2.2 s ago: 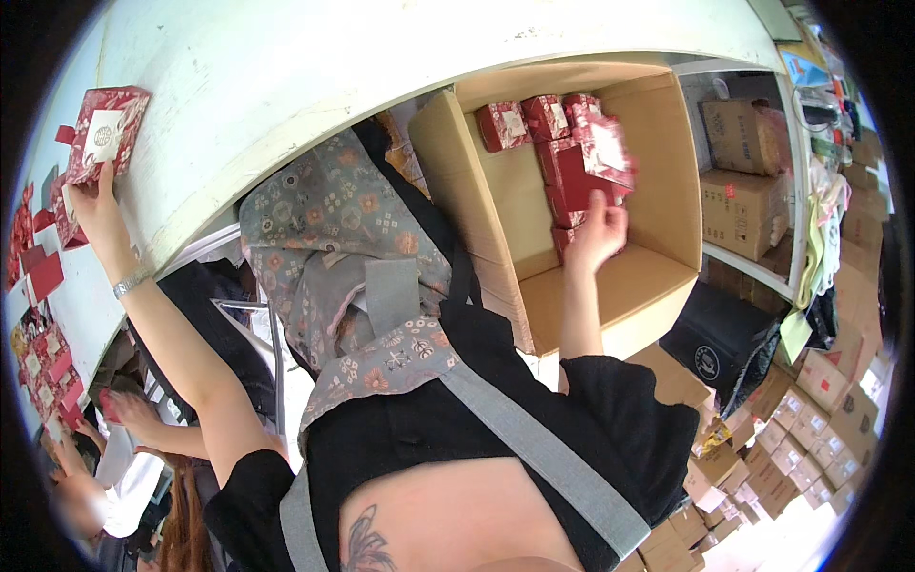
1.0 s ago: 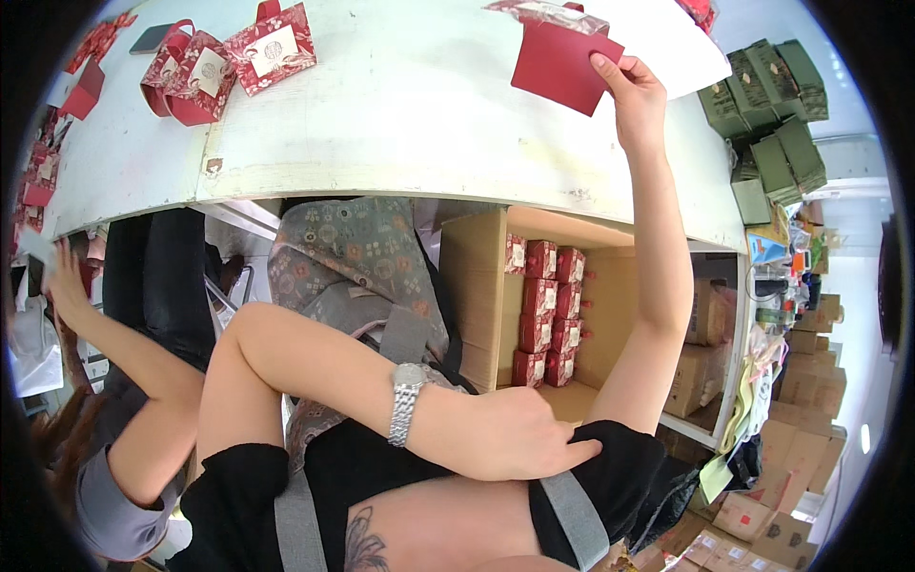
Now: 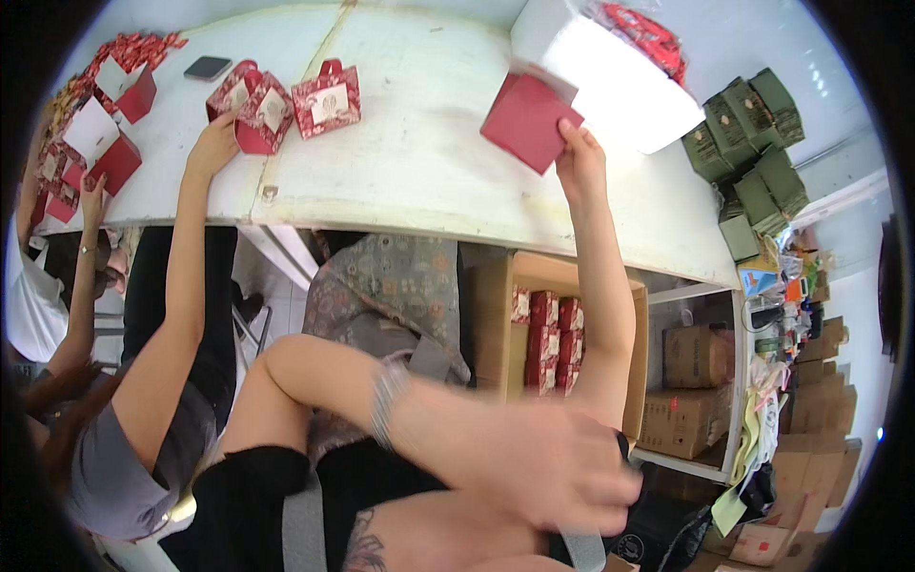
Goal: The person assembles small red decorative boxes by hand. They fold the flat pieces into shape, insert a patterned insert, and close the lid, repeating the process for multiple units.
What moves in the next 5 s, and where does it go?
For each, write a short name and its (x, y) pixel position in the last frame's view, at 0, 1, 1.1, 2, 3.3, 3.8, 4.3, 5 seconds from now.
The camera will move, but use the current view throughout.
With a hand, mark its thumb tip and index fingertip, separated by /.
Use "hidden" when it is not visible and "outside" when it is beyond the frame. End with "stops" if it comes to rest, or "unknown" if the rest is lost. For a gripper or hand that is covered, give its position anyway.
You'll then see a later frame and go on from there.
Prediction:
red floral gift box with fold-over lid: (530, 117) (426, 160) (427, 163) (424, 195) stops
left hand: (580, 468)/(633, 437) (413, 146)/(406, 117) (414, 147)/(407, 109) (423, 217)/(414, 184) (422, 223)/(417, 208) (422, 222)/(420, 209) (421, 223)/(419, 210) (424, 222)/(419, 200)
right hand: (570, 118)/(568, 120) (446, 155)/(447, 145) (447, 158)/(445, 154) (425, 222)/(429, 177) (434, 214)/(433, 198) (430, 214)/(430, 201) (431, 222)/(432, 207) (446, 221)/(437, 200)

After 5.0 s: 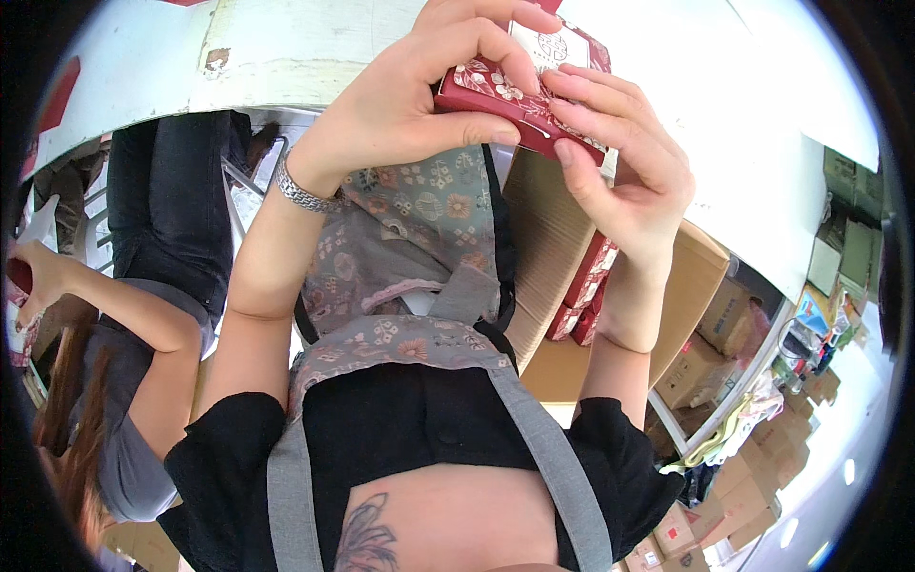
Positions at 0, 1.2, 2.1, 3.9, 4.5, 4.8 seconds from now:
red floral gift box with fold-over lid: (525, 89) (528, 77) (530, 81) (547, 92) (548, 80) (547, 80)
left hand: (513, 137)/(517, 96) (511, 149)/(549, 28) (512, 152)/(558, 16) (530, 145)/(546, 58) (534, 127)/(579, 72) (539, 140)/(573, 77)
right hand: (557, 142)/(554, 105) (541, 151)/(550, 118) (546, 146)/(549, 109) (555, 121)/(573, 116) (534, 152)/(560, 140) (574, 142)/(577, 127)

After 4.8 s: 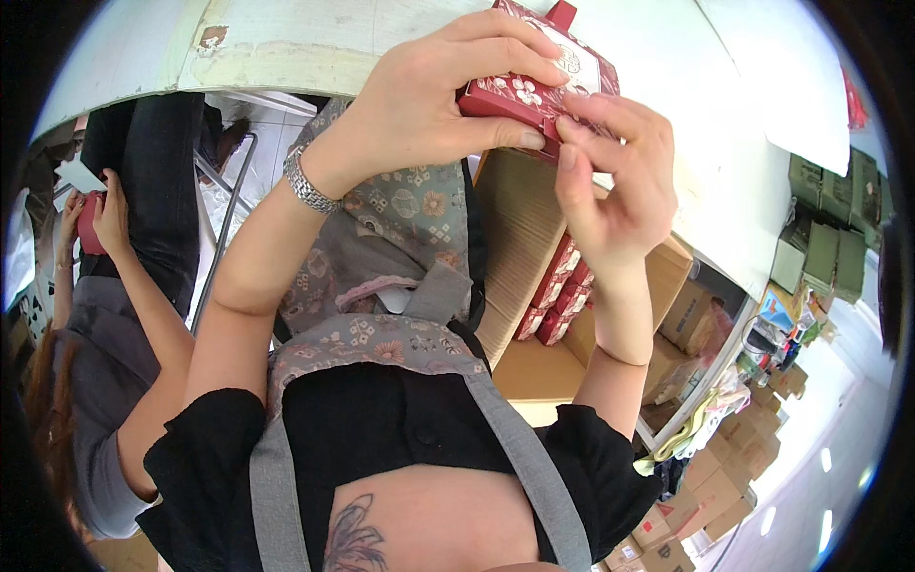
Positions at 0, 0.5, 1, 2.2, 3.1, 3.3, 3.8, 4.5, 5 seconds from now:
red floral gift box with fold-over lid: (538, 83) (540, 87) (535, 89) (536, 89) (540, 90) (540, 88) (528, 79) (546, 146) (536, 161)
left hand: (525, 138)/(563, 82) (526, 141)/(564, 88) (522, 137)/(567, 79) (523, 142)/(563, 85) (532, 138)/(556, 84) (529, 129)/(555, 78) (521, 131)/(539, 77) (508, 201)/(515, 112) (517, 189)/(560, 128)
right hand: (559, 141)/(565, 128) (568, 130)/(575, 108) (559, 131)/(563, 94) (562, 131)/(565, 96) (557, 140)/(560, 108) (557, 137)/(565, 98) (559, 128)/(561, 89) (557, 190)/(606, 79) (561, 162)/(585, 89)

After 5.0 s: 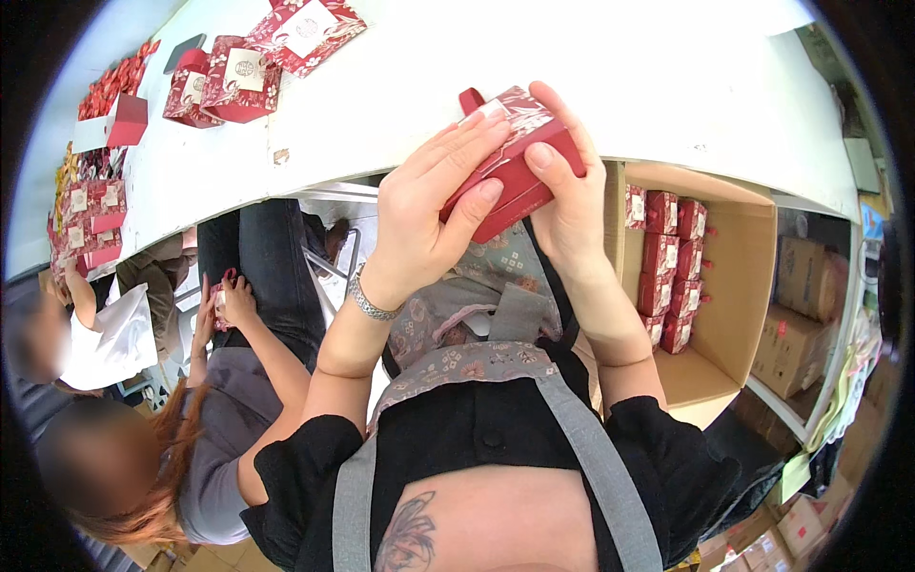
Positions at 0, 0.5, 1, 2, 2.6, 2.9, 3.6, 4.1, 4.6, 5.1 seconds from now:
red floral gift box with fold-over lid: (509, 160) (507, 145) (499, 128) (523, 331) (499, 332) (497, 332) (502, 346) (507, 332) (507, 327) (505, 323)
left hand: (496, 185)/(503, 127) (481, 166)/(491, 121) (500, 149)/(504, 111) (512, 331)/(516, 294) (491, 333)/(485, 311) (489, 335)/(484, 310) (494, 325)/(507, 292) unknown
right hand: (522, 151)/(533, 89) (495, 166)/(532, 100) (480, 168)/(578, 112) (539, 305)/(519, 265) (506, 350)/(513, 300) (511, 343)/(522, 308) (516, 380)/(531, 368) (510, 348)/(535, 340) (516, 338)/(539, 345) (524, 336)/(543, 349)

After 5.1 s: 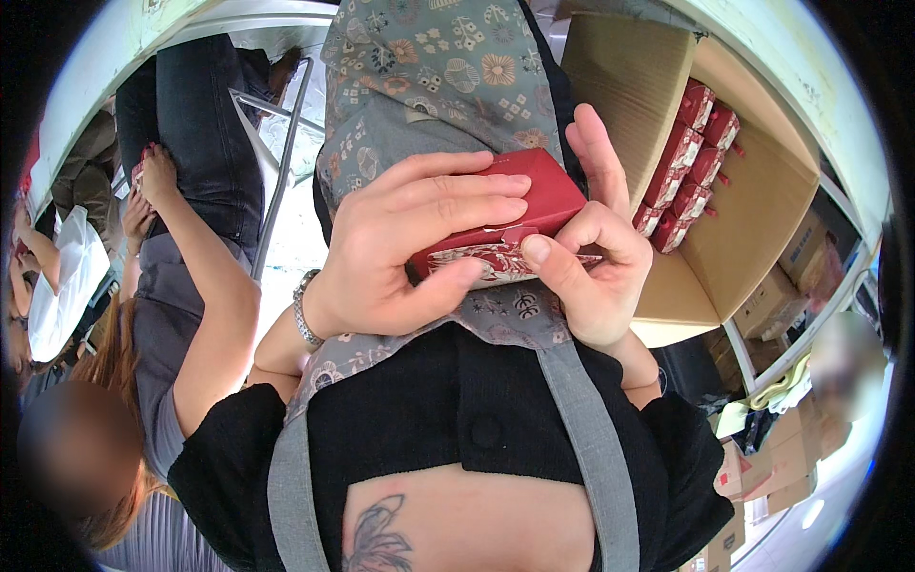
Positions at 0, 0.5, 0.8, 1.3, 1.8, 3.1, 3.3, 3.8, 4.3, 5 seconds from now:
left hand: (470, 269)/(508, 204) (483, 238)/(510, 168) (485, 228)/(513, 163) (478, 247)/(501, 192) (487, 253)/(516, 197) (503, 247)/(519, 204) (501, 256)/(504, 210) (500, 255)/(510, 214) (505, 244)/(505, 208) (472, 223)/(492, 218)
right hand: (529, 243)/(553, 264) (508, 196)/(545, 196) (507, 191)/(549, 197) (523, 231)/(545, 239) (533, 239)/(556, 256) (509, 249)/(520, 223) (514, 244)/(521, 223) (528, 246)/(528, 226) (521, 235)/(529, 214) (517, 237)/(535, 209)

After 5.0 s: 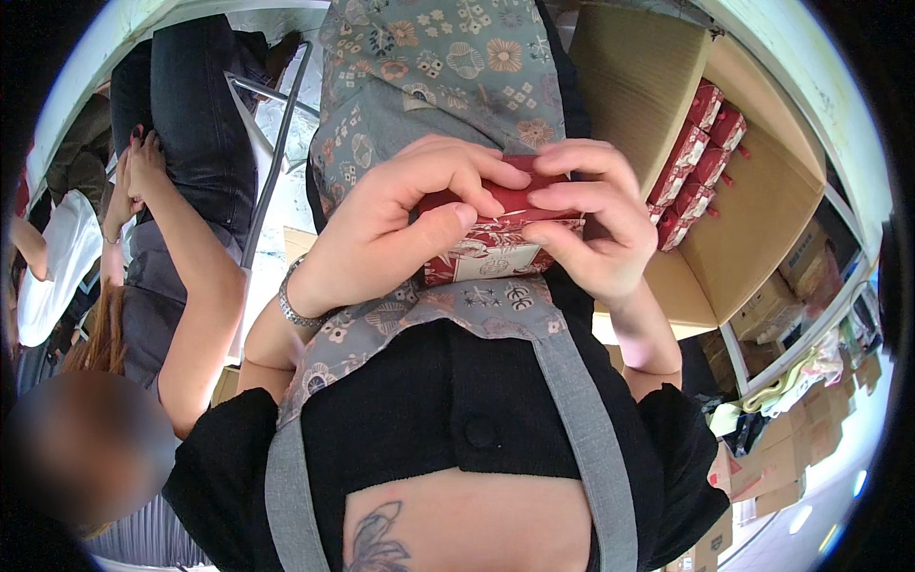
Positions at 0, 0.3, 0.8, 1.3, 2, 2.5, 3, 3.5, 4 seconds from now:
red floral gift box with fold-over lid: (497, 220) (505, 220) (513, 222) (513, 221) (511, 219) (504, 218) (508, 217) stops
left hand: (469, 217)/(491, 212) (463, 223)/(530, 198) (467, 228)/(529, 209) (488, 255)/(532, 207) (500, 263)/(501, 223) (505, 256)/(501, 222) (503, 252)/(498, 232) (513, 245)/(510, 224) (510, 245)/(500, 219)
right hand: (516, 232)/(537, 204) (539, 242)/(570, 221) (530, 262)/(541, 225) (524, 253)/(537, 230) (527, 247)/(538, 234) (529, 243)/(540, 232) (538, 242)/(547, 233) (544, 238)/(553, 230) (540, 235)/(545, 226)

